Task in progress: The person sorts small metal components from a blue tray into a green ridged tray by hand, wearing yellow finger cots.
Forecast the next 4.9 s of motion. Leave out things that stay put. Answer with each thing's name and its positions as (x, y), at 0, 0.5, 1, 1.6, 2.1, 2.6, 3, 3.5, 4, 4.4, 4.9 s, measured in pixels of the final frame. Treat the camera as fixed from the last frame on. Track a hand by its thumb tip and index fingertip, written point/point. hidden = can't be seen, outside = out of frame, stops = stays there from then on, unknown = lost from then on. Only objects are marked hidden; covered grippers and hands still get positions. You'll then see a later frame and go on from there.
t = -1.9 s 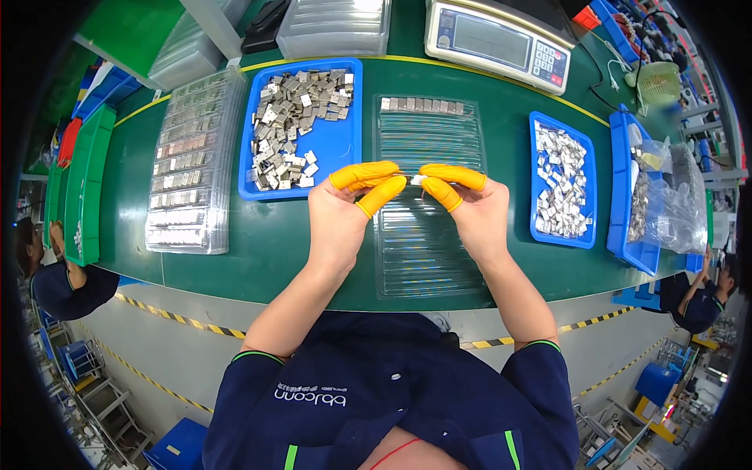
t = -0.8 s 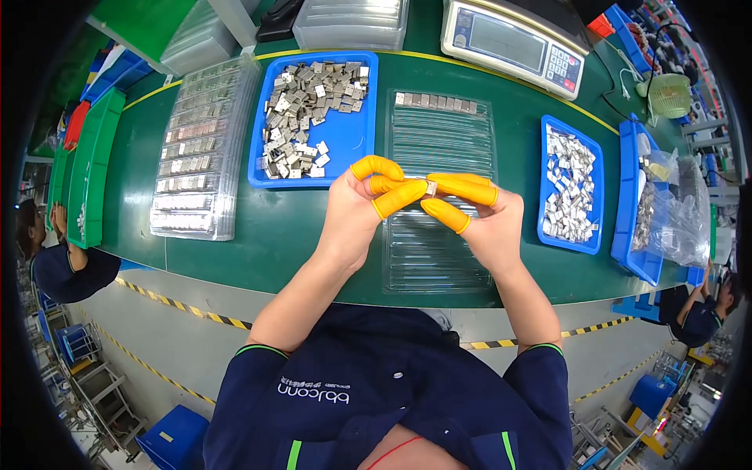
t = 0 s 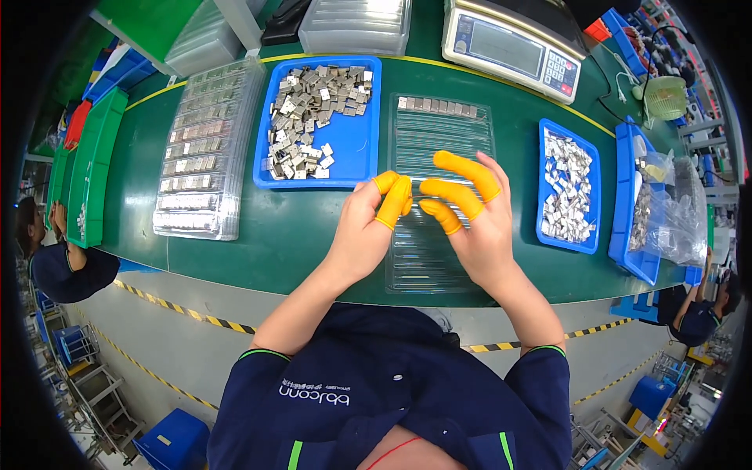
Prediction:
small metal connector shell: (412, 166) (403, 140) (395, 120) stops
left hand: (405, 194)/(409, 198) (363, 201)/(360, 185) (300, 168)/(294, 148) (264, 181)/(256, 142) (264, 185)/(258, 148) (266, 183)/(259, 147) (266, 180)/(260, 145) (296, 164)/(284, 149) (298, 114)/(288, 96) (323, 111)/(318, 88) (314, 111)/(314, 91)
right hand: (438, 204)/(436, 187) (431, 122)/(423, 110) (524, 148)/(530, 132) (340, 156)/(318, 146) (311, 155)/(298, 145) (320, 174)/(309, 169) (332, 172)/(322, 157) (542, 124)/(543, 112) (543, 170)/(560, 152) (539, 162)/(561, 143) (552, 207)/(568, 187)

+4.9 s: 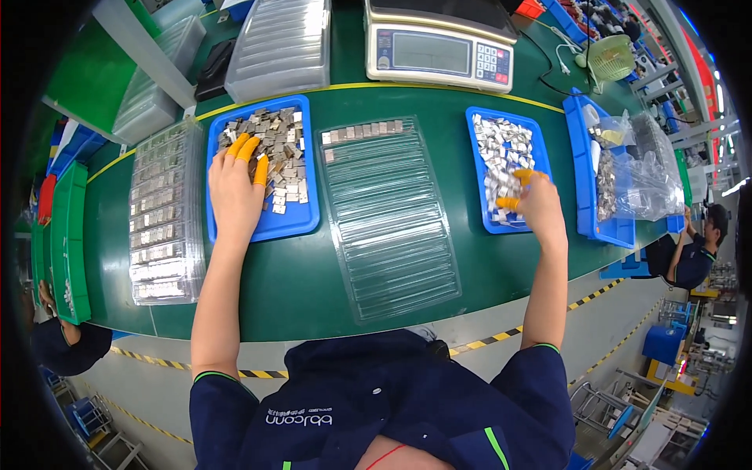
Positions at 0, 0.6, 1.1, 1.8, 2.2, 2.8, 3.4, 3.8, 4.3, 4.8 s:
small metal connector shell: hidden hidden (282, 174) (355, 211) (361, 229) (355, 230) (342, 154) stops
small white connector insert: hidden hidden (503, 137) (361, 207) (368, 229) hidden hidden hidden hidden hidden
left hand: (256, 161)/(252, 141) (250, 156)/(246, 135) (272, 179)/(273, 153) (353, 225)/(350, 203) (351, 237)/(350, 221) (349, 238)/(346, 218) (271, 203)/(270, 188) (285, 182)/(283, 160) (274, 177)/(262, 160) (267, 157)/(260, 146)
right hand: (510, 201)/(522, 177) (520, 151)/(523, 145) (511, 147)/(510, 133) (376, 215)/(372, 198) (375, 234)/(368, 221) (366, 230)/(360, 220) (364, 155)/(357, 146) (374, 163)/(355, 152) (366, 168)/(351, 154) (507, 161)/(510, 148)

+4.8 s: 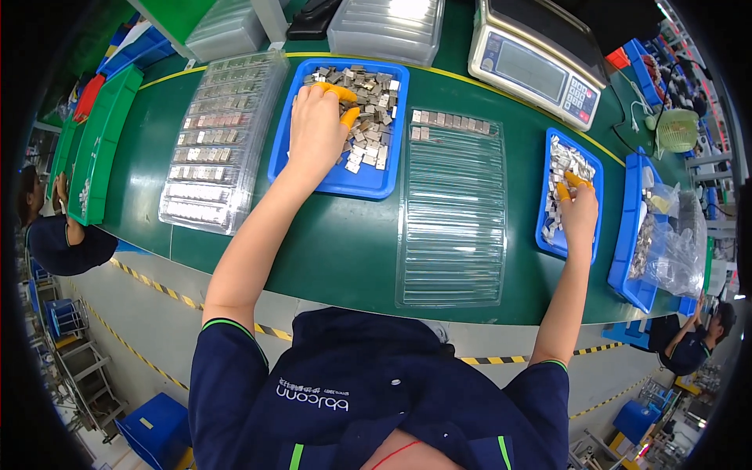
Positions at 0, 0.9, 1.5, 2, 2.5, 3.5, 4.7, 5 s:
small metal connector shell: hidden (411, 164) (420, 167) (425, 190) (435, 199) (431, 167) (437, 131) (437, 131)
small white connector insert: hidden (542, 170) (437, 174) (440, 194) hidden hidden hidden hidden
left hand: (350, 111)/(346, 99) (400, 163)/(407, 152) (414, 176)/(415, 159) (422, 193)/(418, 178) (422, 196)/(431, 179) (414, 180)/(421, 165) (360, 121)/(360, 107) (360, 111)/(356, 102)
right hand: (567, 192)/(573, 181) (540, 176)/(542, 164) (450, 185)/(450, 169) (450, 203)/(451, 188) (443, 206)/(444, 187) (447, 175)/(451, 157) (564, 192)/(570, 173) (575, 193)/(578, 187)

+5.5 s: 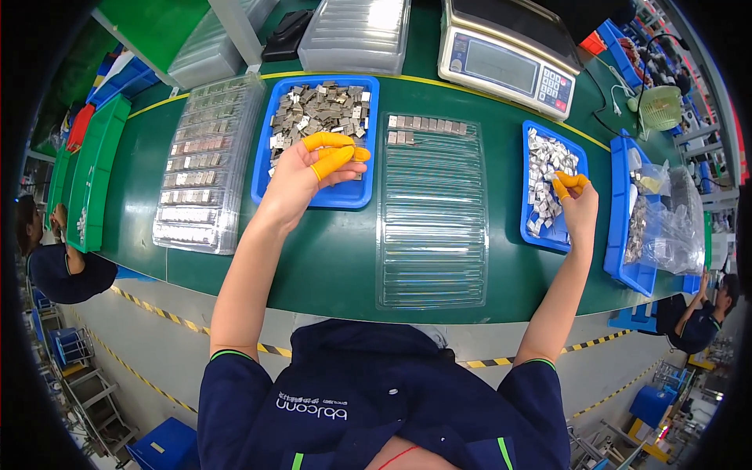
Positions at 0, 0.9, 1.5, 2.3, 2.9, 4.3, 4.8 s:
small metal connector shell: (355, 150) (387, 163) (400, 179) (410, 209) (430, 139) (421, 139) (421, 139)
small white connector insert: (555, 177) (436, 167) (410, 180) hidden hidden hidden hidden
small white connector insert: hidden hidden hidden hidden hidden (557, 167) (433, 182)
left hand: (343, 151)/(351, 139) (378, 164)/(379, 154) (390, 187)/(391, 173) (396, 209)/(399, 198) (381, 176)/(382, 165) (347, 135)/(342, 124) (390, 190)/(393, 180)
right hand: (557, 184)/(561, 178) (445, 174)/(444, 158) (423, 192)/(421, 175) (412, 214)/(407, 198) (440, 149)/(443, 137) (563, 180)/(568, 171) (450, 188)/(444, 174)

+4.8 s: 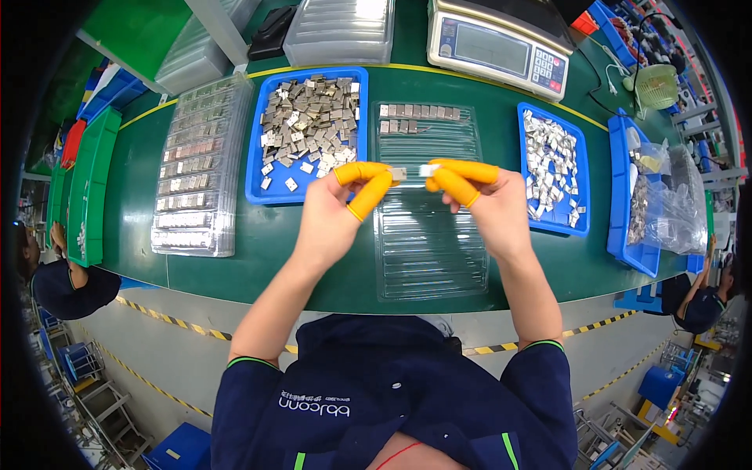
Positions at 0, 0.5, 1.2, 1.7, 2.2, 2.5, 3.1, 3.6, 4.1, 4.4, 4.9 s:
small metal connector shell: (398, 174) (403, 193) (417, 246) (434, 129) (422, 128) stops
small metal connector shell: hidden hidden hidden hidden hidden hidden hidden hidden hidden (342, 110) (395, 168)
small white connector insert: (428, 170) (416, 192) hidden hidden hidden hidden hidden hidden hidden hidden hidden
small white connector insert: hidden hidden hidden hidden hidden hidden (552, 169) (536, 166) (503, 160) (457, 155) (405, 166)
left hand: (384, 181)/(387, 170) (393, 208)/(395, 193) (405, 254)/(407, 237) (391, 182)/(393, 188) (334, 148)/(335, 140) (342, 126)/(336, 115) (338, 136)/(331, 126) (330, 148)/(319, 139) (326, 148)/(325, 137) (330, 123)/(329, 107) (384, 168)/(384, 153)
right hand: (445, 176)/(439, 162) (427, 197)/(424, 188) (419, 248)/(411, 234) (444, 141)/(447, 128) (439, 135)/(438, 126) (538, 169)/(545, 158) (555, 177)/(559, 171) (537, 172)/(539, 163) (509, 169)/(511, 157) (463, 166)/(469, 149) (419, 177)/(419, 155)

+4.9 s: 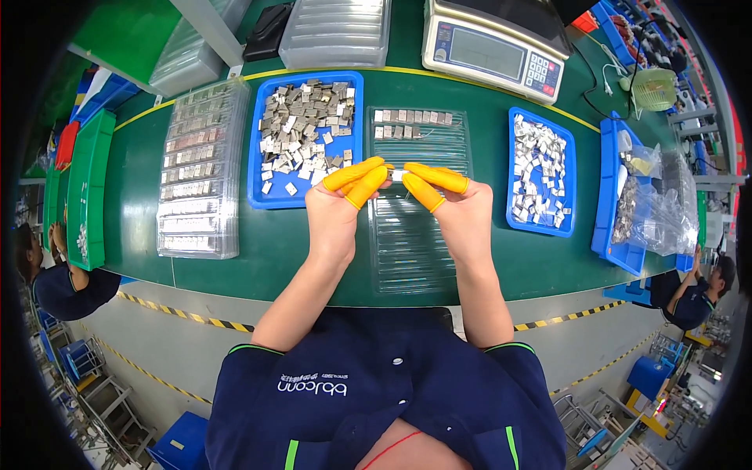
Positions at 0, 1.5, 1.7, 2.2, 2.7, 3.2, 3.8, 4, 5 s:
small metal connector shell: (389, 173) (426, 133) stops
small metal connector shell: hidden hidden (346, 159) (391, 185) (406, 190) (420, 191) (424, 217) (421, 210) (432, 134)
small white connector insert: hidden hidden (529, 187) (482, 151) (419, 196) (430, 191) hidden hidden hidden
left hand: (379, 177)/(379, 161) (334, 166)/(328, 154) (335, 164)/(328, 155) (388, 195)/(385, 185) (405, 206)/(396, 187) (410, 199)/(413, 181) (410, 218)/(416, 203) (407, 211)/(413, 193) (340, 170)/(333, 160)
right hand: (412, 185)/(412, 164) (533, 193)/(538, 183) (531, 198)/(538, 187) (487, 163)/(493, 151) (428, 204)/(422, 187) (440, 200)/(442, 181) (426, 219)/(423, 210) (426, 207)/(423, 198) (491, 167)/(488, 155)

